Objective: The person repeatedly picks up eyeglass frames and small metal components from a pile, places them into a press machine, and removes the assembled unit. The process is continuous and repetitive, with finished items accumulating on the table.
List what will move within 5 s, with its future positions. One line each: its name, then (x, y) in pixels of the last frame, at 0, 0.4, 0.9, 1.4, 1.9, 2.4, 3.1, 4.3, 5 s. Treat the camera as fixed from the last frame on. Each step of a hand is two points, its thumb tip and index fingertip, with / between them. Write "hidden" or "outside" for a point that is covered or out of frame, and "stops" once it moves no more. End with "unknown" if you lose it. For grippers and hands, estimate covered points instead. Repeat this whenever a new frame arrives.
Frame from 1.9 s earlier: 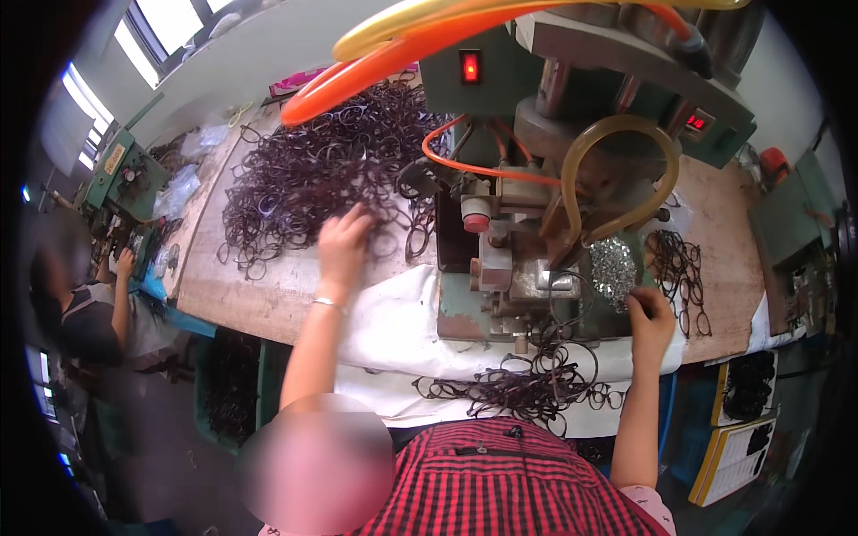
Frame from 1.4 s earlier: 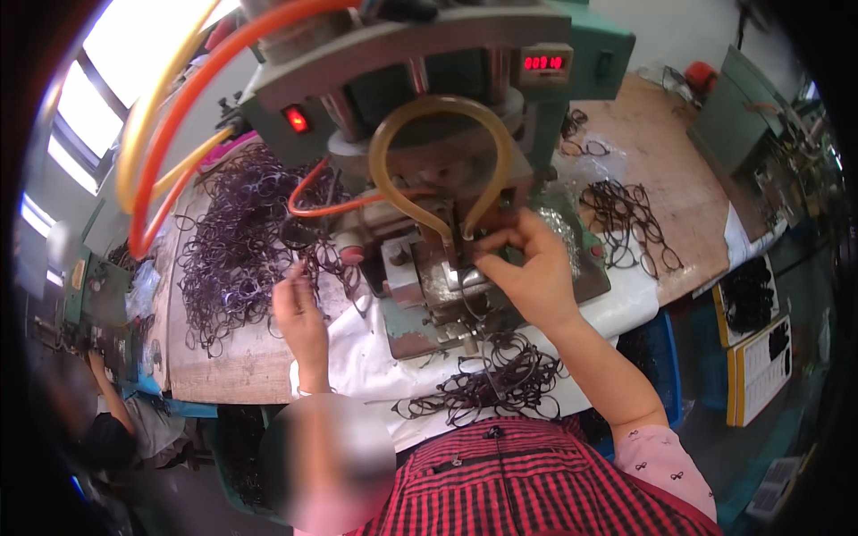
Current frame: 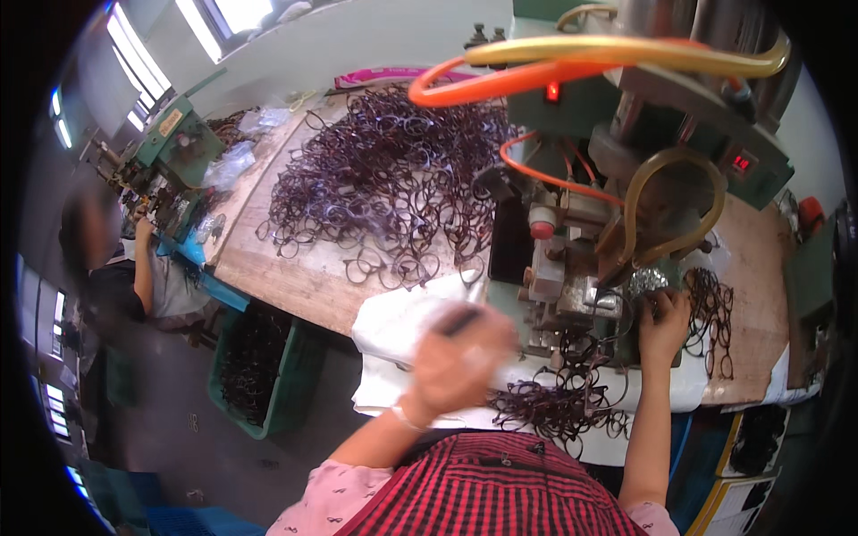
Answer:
dark eyeglass frame: (375, 268) (390, 271) (398, 274) (502, 217) (595, 377) (590, 321) (585, 331) hidden hidden
left hand: (497, 352)/(503, 344) (398, 278)/(406, 265) (373, 231)/(391, 250) (490, 202)/(476, 191) (588, 382)/(587, 387) (587, 359)/(595, 362) (539, 339)/(547, 315) (565, 378)/(588, 378) (567, 378)/(599, 374)
right hand: (648, 303)/(654, 299) (648, 300)/(651, 295) (650, 322)/(655, 310) (599, 286)/(615, 257) (652, 350)/(661, 341) (655, 303)/(660, 298) (660, 280)/(663, 272) (628, 306)/(636, 275) (646, 299)/(652, 288)

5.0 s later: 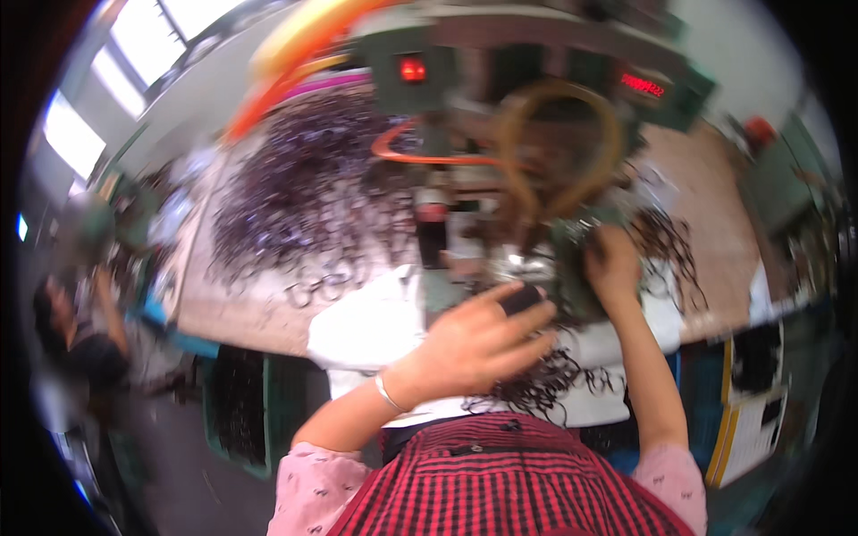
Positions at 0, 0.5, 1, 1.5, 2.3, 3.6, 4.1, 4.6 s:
dark eyeglass frame: (319, 288) (318, 279) (358, 276) (408, 181) (528, 301) hidden hidden hidden
dark eyeglass frame: hidden hidden hidden hidden hidden (377, 278) (430, 215) (546, 301)
left hand: (514, 347)/(545, 337) (308, 284)/(310, 276) (365, 270)/(368, 265) (411, 189)/(411, 173) (535, 287)/(554, 313) (366, 252)/(375, 255) (414, 212)/(436, 185) (558, 313)/(562, 292)
right hand: (592, 248)/(596, 236) (588, 244)/(590, 234) (550, 241)/(556, 217) (532, 272)/(555, 216) (603, 256)/(608, 251) (551, 251)/(563, 224) (533, 276)/(551, 222) (604, 254)/(611, 249)

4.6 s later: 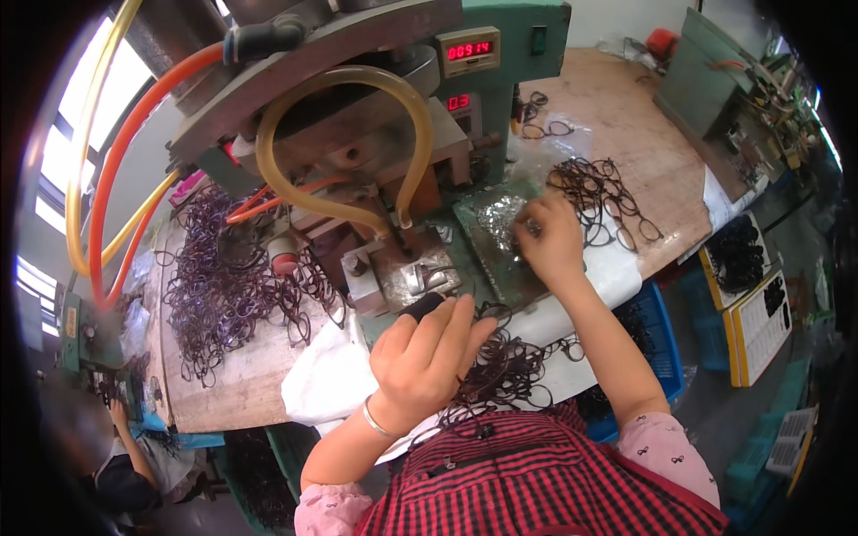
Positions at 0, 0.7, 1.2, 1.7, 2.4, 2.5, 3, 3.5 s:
dark eyeglass frame: hidden hidden (234, 303) (238, 352) (443, 325) (446, 319) (461, 322) (454, 315)
left hand: (473, 316)/(464, 297) (249, 317)/(235, 310) (223, 293)/(230, 298) (252, 358)/(227, 339) (441, 325)/(460, 339) (441, 314)/(460, 327) (453, 316)/(469, 338) (436, 347)/(416, 331)
right hand: (522, 228)/(526, 220) (533, 236)/(528, 228) (547, 246)/(542, 238) (433, 257)/(438, 204) (521, 244)/(523, 234) (519, 241)/(524, 232) (525, 227)/(522, 218) (511, 238)/(507, 228)

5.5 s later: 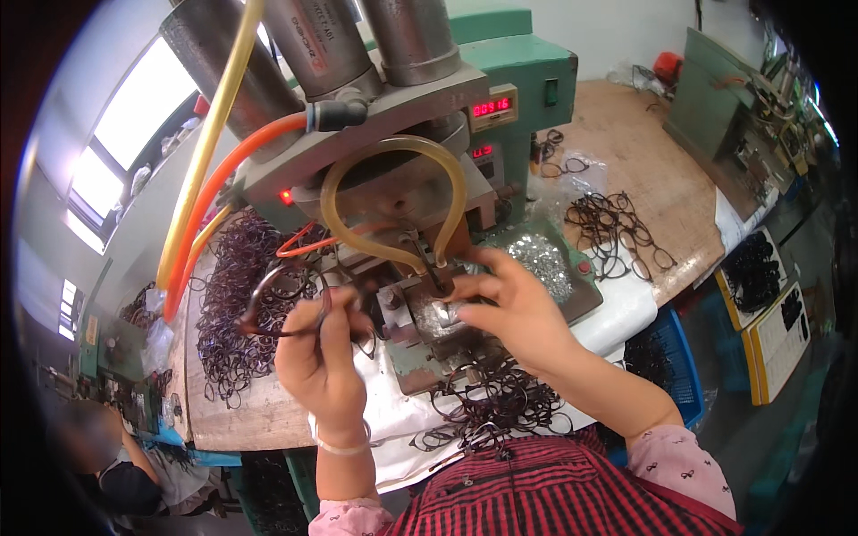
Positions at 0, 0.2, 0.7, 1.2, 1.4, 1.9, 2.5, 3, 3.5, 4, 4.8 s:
dark eyeglass frame: (306, 303) (485, 388) (507, 347) hidden hidden hidden hidden hidden hidden hidden hidden
dark eyeglass frame: hidden hidden hidden hidden (252, 345) (264, 328) (320, 336) (480, 342) hidden hidden hidden
dark eyeglass frame: hidden hidden hidden hidden hidden hidden hidden hidden hidden (286, 312) (299, 298)
left hand: (340, 315)/(347, 298) (455, 355)/(486, 369) (488, 326)/(513, 338) (217, 301)/(193, 281) (255, 344)/(250, 340) (269, 330)/(271, 324) (353, 329)/(347, 333) (487, 363)/(479, 367) (192, 379)/(137, 385) (284, 325)/(291, 311) (321, 310)/(318, 306)
right hand: (461, 307)/(461, 257) (541, 277)/(541, 262) (561, 267)/(564, 260) (538, 253)/(535, 246) (544, 267)/(542, 260) (494, 286)/(490, 264) (471, 325)/(464, 267) (543, 275)/(547, 263) (539, 261)/(538, 254) (550, 287)/(549, 279) (464, 313)/(460, 263)

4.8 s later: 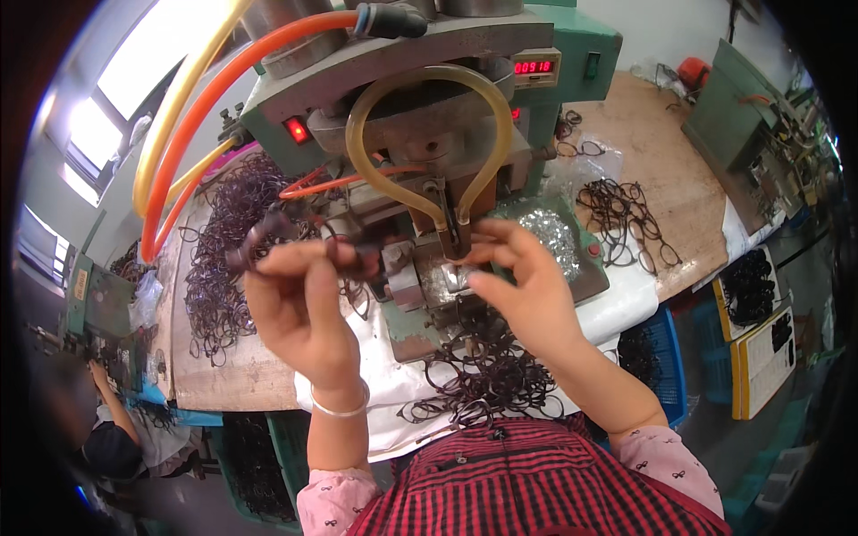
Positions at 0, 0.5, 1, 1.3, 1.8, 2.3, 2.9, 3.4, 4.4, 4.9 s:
dark eyeglass frame: (302, 248) (480, 300) hidden hidden hidden hidden hidden hidden hidden hidden
dark eyeglass frame: hidden hidden hidden hidden (249, 266) (305, 220) (456, 331) (482, 307) hidden hidden
dark eyeglass frame: hidden hidden hidden hidden hidden hidden hidden hidden (336, 274) (338, 302)
left hand: (325, 262)/(321, 258) (481, 346)/(492, 338) (382, 347)/(374, 332) (281, 256)/(281, 251) (250, 254)/(258, 260) (301, 237)/(302, 230) (448, 376)/(426, 387) (492, 341)/(483, 341) (329, 306)/(334, 288) (308, 304)/(303, 301)
right hand: (476, 282)/(477, 229) (560, 246)/(563, 242) (560, 246)/(557, 237) (537, 246)/(535, 237) (513, 258)/(516, 237) (471, 260)/(483, 213) (542, 287)/(537, 244) (552, 253)/(556, 247) (587, 270)/(589, 263) (482, 261)/(484, 218)

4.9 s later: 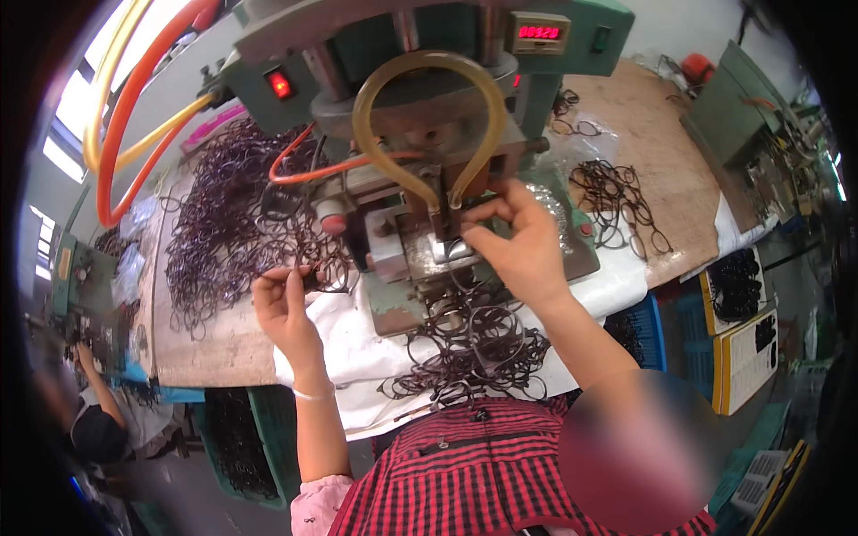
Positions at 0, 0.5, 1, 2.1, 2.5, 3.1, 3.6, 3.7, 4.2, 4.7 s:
dark eyeglass frame: (311, 273) (394, 291) (478, 285) hidden hidden hidden hidden hidden hidden hidden
dark eyeglass frame: hidden hidden hidden (273, 273) (249, 307) (464, 294) (451, 291) (462, 314) (462, 279) (465, 290)
left hand: (280, 275)/(275, 272) (389, 310)/(391, 306) (473, 325)/(470, 323) (261, 261)/(267, 257) (242, 301)/(246, 276) (458, 296)/(477, 310) (459, 285)/(478, 304) (468, 287)/(487, 304) (494, 302)/(450, 266) (476, 300)/(453, 270)
right hand: (465, 232)/(469, 185) (514, 236)/(515, 204) (559, 215)/(561, 211) (490, 226)/(492, 205) (456, 233)/(465, 178) (542, 229)/(547, 220) (552, 202)/(552, 200) (550, 217)/(550, 214) (517, 203)/(517, 198) (508, 244)/(508, 224)

